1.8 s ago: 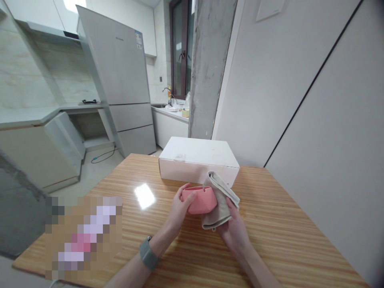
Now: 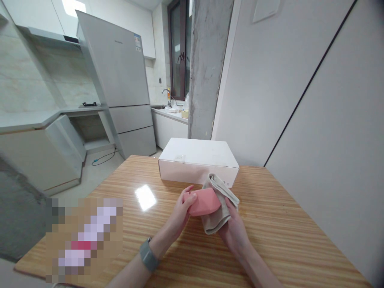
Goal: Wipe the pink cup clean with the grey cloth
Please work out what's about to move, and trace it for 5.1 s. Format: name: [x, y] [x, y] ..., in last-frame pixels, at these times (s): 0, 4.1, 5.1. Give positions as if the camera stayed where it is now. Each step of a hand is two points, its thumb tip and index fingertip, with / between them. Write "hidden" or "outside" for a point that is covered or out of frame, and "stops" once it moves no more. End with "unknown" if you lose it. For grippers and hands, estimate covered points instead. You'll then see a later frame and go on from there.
pink cup: [204, 202] [203, 201] [195, 198]
grey cloth: [222, 204] [222, 202] [214, 206]
left hand: [195, 192]/[194, 186] [208, 211]/[192, 185] [195, 193]/[196, 186]
right hand: [224, 196]/[215, 190] [217, 212]/[217, 206] [212, 212]/[201, 201]

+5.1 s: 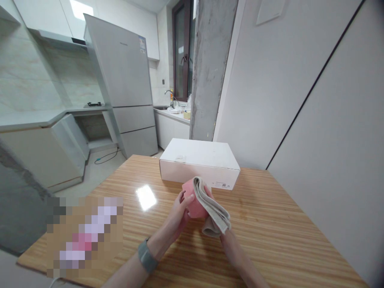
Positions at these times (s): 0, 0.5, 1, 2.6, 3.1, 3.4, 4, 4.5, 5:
pink cup: [194, 199] [194, 197] [194, 197] [197, 198] [198, 198] [196, 197] [200, 199] [206, 205] [204, 203]
grey cloth: [213, 208] [214, 208] [216, 206] [220, 205] [219, 206] [220, 205] [221, 204] [225, 202] [225, 205]
left hand: [194, 195]/[196, 187] [194, 193]/[194, 185] [200, 202]/[191, 182] [198, 200]/[194, 184] [197, 199]/[196, 187] [192, 192]/[195, 187] [191, 193]/[202, 192] [204, 211]/[199, 187] [211, 219]/[192, 183]
right hand: [212, 214]/[201, 203] [214, 214]/[203, 203] [214, 215]/[205, 205] [220, 215]/[210, 205] [218, 213]/[208, 205] unknown

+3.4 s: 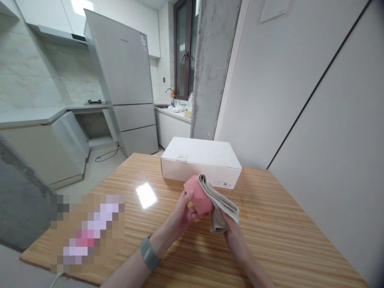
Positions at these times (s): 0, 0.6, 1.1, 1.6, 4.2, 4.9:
pink cup: [197, 195] [202, 198] [208, 204] [206, 201] [207, 205] [198, 216]
grey cloth: [221, 204] [223, 203] [227, 201] [227, 204] [226, 202] [214, 217]
left hand: [194, 191]/[197, 185] [193, 191]/[204, 191] [206, 210]/[201, 186] [213, 217]/[194, 182] [215, 224]/[203, 183] [200, 193]/[209, 197]

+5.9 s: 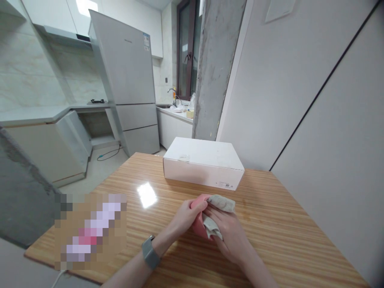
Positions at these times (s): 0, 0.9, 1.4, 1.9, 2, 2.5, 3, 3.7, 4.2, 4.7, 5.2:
pink cup: [201, 214] [203, 216] [200, 229] [205, 210] [203, 217] [203, 211] [204, 203] [202, 192] [202, 195] [218, 203] [252, 211]
grey cloth: [217, 214] [219, 214] [216, 223] [223, 213] [221, 218] [220, 212] [229, 207] [231, 201] [255, 236] [279, 276] [271, 271]
left hand: [207, 202]/[209, 206] [210, 204]/[215, 202] [206, 200]/[215, 210] [204, 198]/[215, 200] [203, 197]/[215, 204] [207, 202]/[200, 206] [194, 187]/[202, 186] [202, 198]/[190, 183] [194, 189]/[198, 188] [208, 193]/[214, 197] [267, 224]/[241, 196]
right hand: [206, 232]/[197, 208] [210, 228]/[199, 212] [207, 244]/[197, 223] [210, 230]/[201, 210] [209, 237]/[200, 218] [207, 229]/[201, 205] [230, 206]/[223, 198] [238, 198]/[228, 190] [264, 225]/[252, 217] [292, 256]/[284, 258] [287, 258]/[288, 244]

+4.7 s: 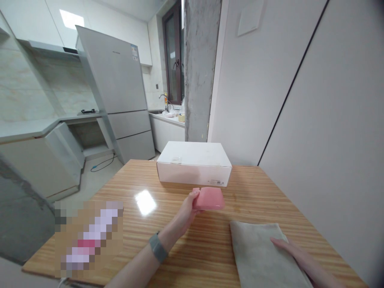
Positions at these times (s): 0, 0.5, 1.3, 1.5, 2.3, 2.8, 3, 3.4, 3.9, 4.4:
pink cup: [208, 198] [240, 203] stops
left hand: [198, 190]/[204, 193] [250, 211]/[230, 190] unknown
right hand: [272, 237]/[267, 240] [271, 240]/[272, 229] [270, 227]/[268, 225] [219, 231]/[218, 241] [202, 245]/[204, 264] [202, 245]/[204, 267] [204, 246]/[205, 267] stops

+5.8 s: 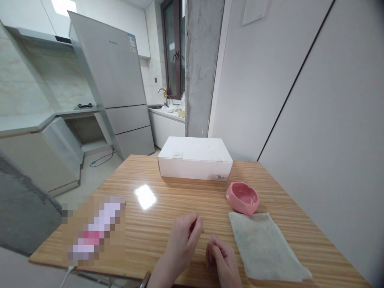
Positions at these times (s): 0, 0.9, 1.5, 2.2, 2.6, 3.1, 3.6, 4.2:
pink cup: [242, 198] [232, 192] [155, 184] stops
grey cloth: [266, 246] [266, 246] [266, 246] [266, 246] [264, 247] [160, 235] [141, 235] [135, 235]
left hand: [199, 217]/[199, 236] [243, 206]/[225, 177] [163, 187]/[147, 174] [183, 201]/[182, 185] [256, 263]/[254, 232] [136, 249]/[158, 226] [128, 238]/[142, 218] [204, 240]/[202, 259]
right hand: [208, 239]/[211, 262] [219, 234]/[215, 264] [214, 235]/[212, 266] [221, 251]/[216, 277] unknown

